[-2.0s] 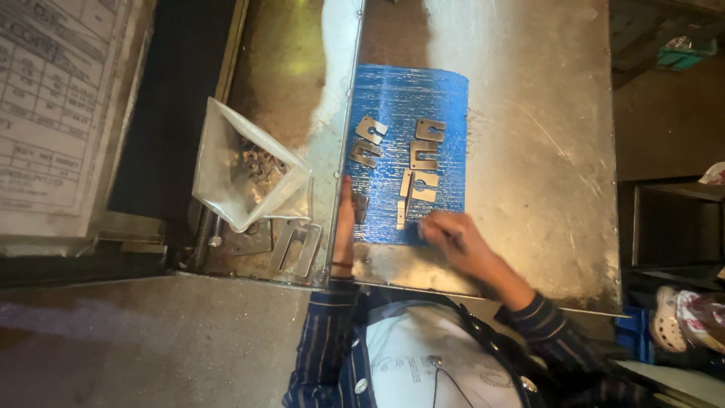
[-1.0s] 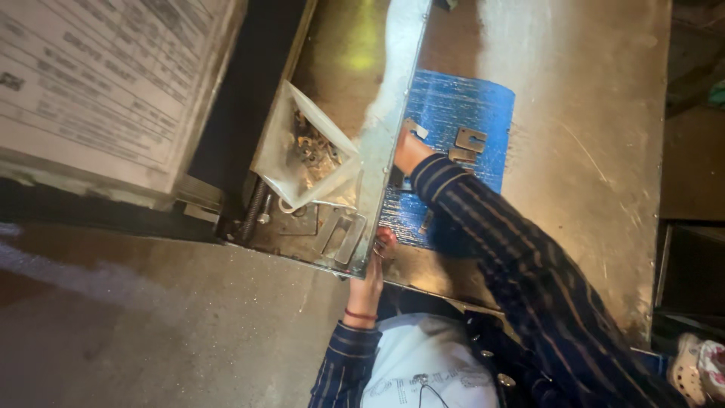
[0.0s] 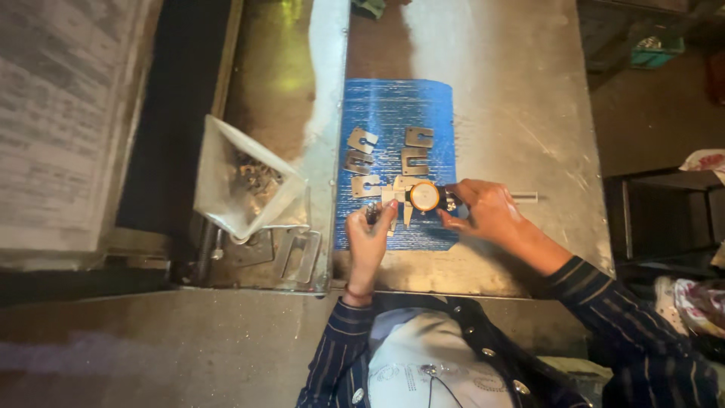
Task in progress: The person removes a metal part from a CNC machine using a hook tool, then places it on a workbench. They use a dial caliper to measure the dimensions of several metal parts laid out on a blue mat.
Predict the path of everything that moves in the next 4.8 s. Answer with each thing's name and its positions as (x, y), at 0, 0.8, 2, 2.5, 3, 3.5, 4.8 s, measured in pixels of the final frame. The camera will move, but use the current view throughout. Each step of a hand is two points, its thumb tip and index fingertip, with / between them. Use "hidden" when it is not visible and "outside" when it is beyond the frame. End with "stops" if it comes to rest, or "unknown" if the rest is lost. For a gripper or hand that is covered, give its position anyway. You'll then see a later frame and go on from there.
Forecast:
dial caliper: (426, 197) (469, 217) (477, 231) (482, 233) (481, 235) (471, 233) (479, 239)
bunch of small steel shafts: (375, 213) (388, 208) (411, 207) (419, 212) stops
left hand: (393, 204)/(393, 209) (395, 198)/(390, 187) (429, 214)/(417, 179) (436, 220)/(421, 180) (424, 213)/(409, 182) (433, 215)/(409, 182) (433, 221)/(425, 185)
right hand: (440, 217)/(454, 195) (474, 253)/(486, 242) (476, 259)/(487, 239) (479, 260)/(498, 247) (472, 260)/(487, 251) (472, 264)/(481, 243) (480, 262)/(490, 254)

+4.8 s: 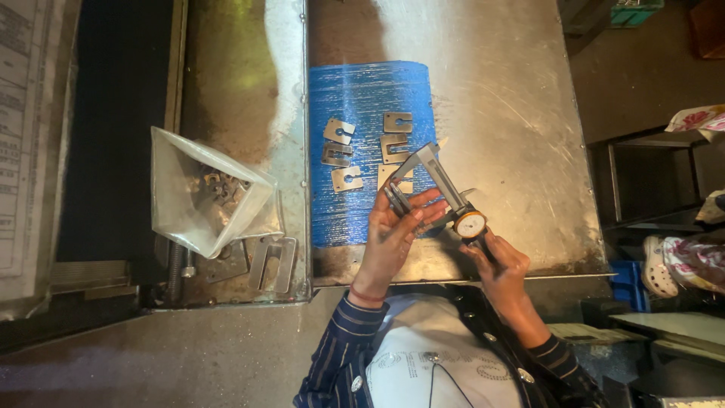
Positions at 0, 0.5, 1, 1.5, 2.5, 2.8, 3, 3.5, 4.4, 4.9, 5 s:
left hand: (418, 209)/(406, 172) (418, 209)/(395, 173) (422, 217)/(414, 183) (406, 214)/(397, 179) (420, 210)/(410, 175) (422, 211)/(411, 178) (421, 210)/(409, 178) (403, 205)/(384, 182) (404, 201)/(396, 175) (411, 202)/(404, 176) (411, 204)/(404, 177)
right hand: (469, 245)/(479, 235) (467, 246)/(474, 230) (470, 251)/(487, 253) (466, 256)/(476, 234) (464, 250)/(474, 231) (461, 248)/(475, 229) (460, 249)/(472, 234) (455, 253)/(468, 240) (459, 245)/(466, 226) stops

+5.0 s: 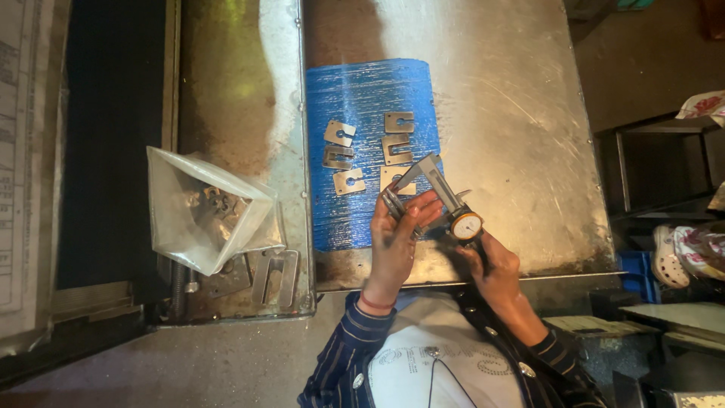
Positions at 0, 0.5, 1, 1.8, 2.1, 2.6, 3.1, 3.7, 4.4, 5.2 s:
left hand: (414, 207)/(406, 178) (416, 212)/(395, 183) (412, 212)/(407, 182) (406, 209)/(402, 183) (412, 212)/(409, 188) (416, 216)/(404, 189) (411, 214)/(395, 188) (404, 211)/(401, 190) (414, 214)/(411, 195) (417, 221)/(412, 201)
right hand: (462, 246)/(472, 230) (460, 250)/(472, 242) (466, 250)/(476, 234) (464, 254)/(472, 234) (465, 253)/(477, 235) (465, 253)/(478, 236) (462, 255)/(473, 233) (471, 249)/(481, 230) (471, 250)/(483, 229) (471, 254)/(484, 242)

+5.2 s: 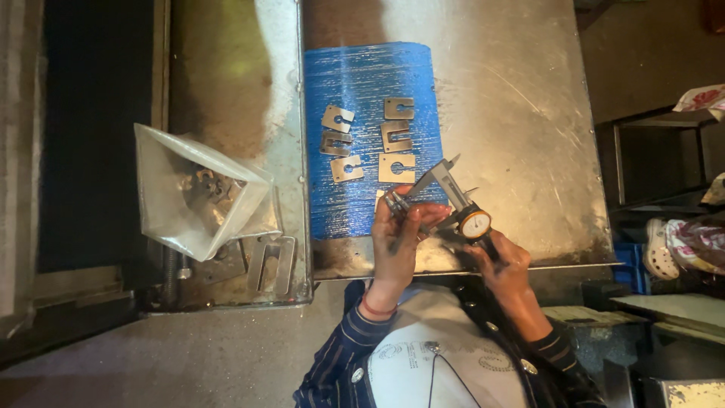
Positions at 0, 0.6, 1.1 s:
dial caliper: (472, 221) (470, 219) (454, 237)
left hand: (417, 209)/(411, 189) (424, 211)/(410, 183) (360, 202)/(395, 190)

